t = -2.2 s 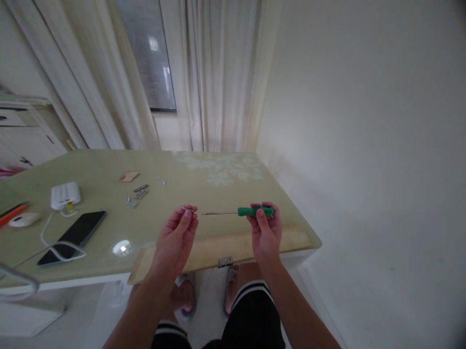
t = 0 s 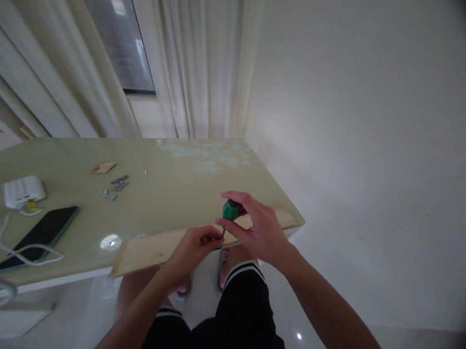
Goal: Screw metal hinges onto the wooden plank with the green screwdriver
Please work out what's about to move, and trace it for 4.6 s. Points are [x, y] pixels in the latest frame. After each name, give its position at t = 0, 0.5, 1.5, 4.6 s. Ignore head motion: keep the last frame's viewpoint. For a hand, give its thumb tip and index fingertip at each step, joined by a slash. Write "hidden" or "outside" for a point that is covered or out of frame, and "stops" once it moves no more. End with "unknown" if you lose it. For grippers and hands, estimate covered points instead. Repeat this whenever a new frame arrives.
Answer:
green-handled screwdriver: [229, 214] [226, 211] [219, 220] [219, 225]
right hand: [219, 222]/[221, 197] [216, 219]/[217, 194] [212, 228]/[205, 211] [221, 225]/[206, 210]

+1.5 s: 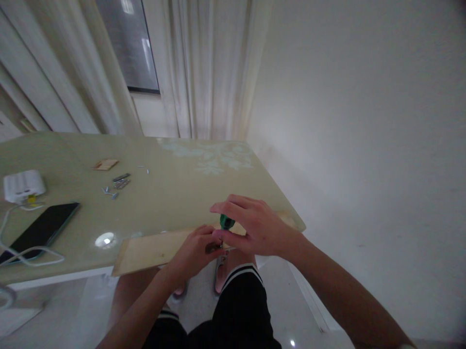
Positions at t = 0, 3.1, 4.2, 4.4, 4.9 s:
right hand: [218, 231]/[211, 214] [228, 229]/[214, 213] [232, 227]/[217, 213] [236, 220]/[215, 207] [225, 219]/[209, 210]

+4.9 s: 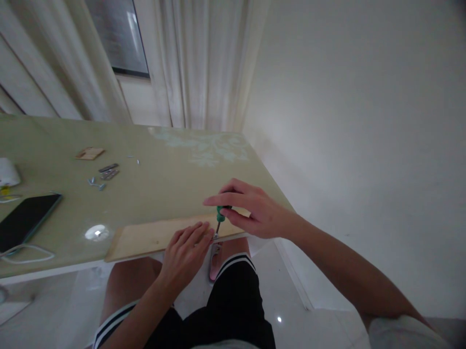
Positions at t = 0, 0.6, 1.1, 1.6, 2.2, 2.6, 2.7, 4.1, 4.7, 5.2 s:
green-handled screwdriver: [221, 216] [226, 210] [222, 208] [225, 214] [224, 218] [223, 220] [216, 232] [217, 228] [229, 213] [228, 213]
right hand: [223, 211]/[205, 201] [216, 214]/[232, 201] [216, 217]/[222, 196] [226, 220]/[225, 202] [224, 223]/[218, 222] [224, 224]/[225, 213] [219, 227]/[223, 230] [221, 227]/[224, 226] [222, 226]/[234, 212] [228, 223]/[235, 206]

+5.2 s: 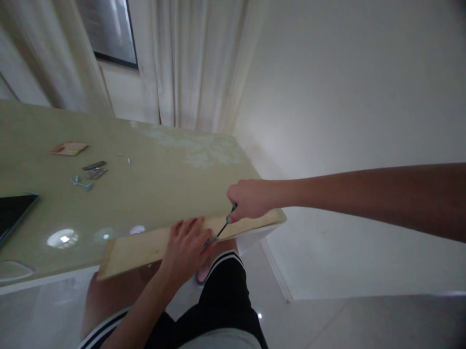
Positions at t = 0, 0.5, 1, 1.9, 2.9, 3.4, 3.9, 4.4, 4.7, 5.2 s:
right hand: [230, 225]/[236, 209] [227, 225]/[233, 206] [228, 225]/[232, 206] [227, 223]/[235, 207] [235, 226]/[236, 210] [230, 227]/[235, 208] [232, 225]/[229, 213] [225, 227]/[225, 217] [227, 224]/[233, 209] [232, 226]/[234, 210]

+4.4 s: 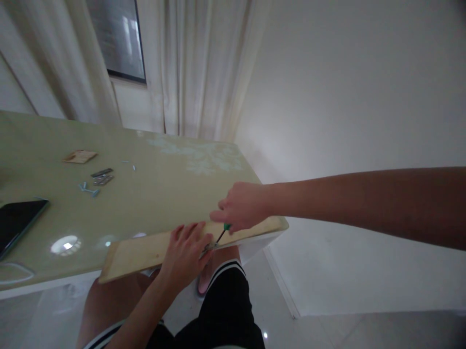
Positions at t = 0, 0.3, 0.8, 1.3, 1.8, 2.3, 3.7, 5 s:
green-handled screwdriver: [226, 228] [229, 221] [229, 225] [220, 234] [225, 225] [223, 229] [226, 208] [227, 215]
small silver screw: [215, 244] [215, 242] [215, 244] [216, 244] [217, 243] [219, 243] hidden [228, 234]
right hand: [224, 230]/[225, 221] [226, 228]/[233, 214] [232, 230]/[233, 214] [222, 231]/[220, 218] [228, 227]/[223, 218] [227, 227]/[218, 225] [210, 193]/[215, 218] [224, 197]/[214, 214]

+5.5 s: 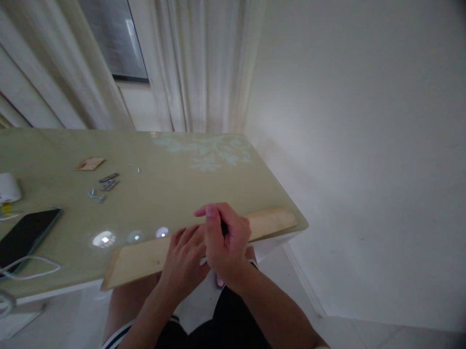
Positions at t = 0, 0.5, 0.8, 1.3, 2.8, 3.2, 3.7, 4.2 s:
green-handled screwdriver: [224, 228] [226, 219] [223, 219] [231, 231] [238, 227] [222, 231] [230, 238] [222, 224]
right hand: [203, 213]/[191, 219] [209, 216]/[205, 228] [198, 205]/[212, 230] [221, 216]/[201, 222] [229, 204]/[226, 227] [209, 222]/[191, 240] [210, 223]/[207, 243] [210, 186]/[210, 209]

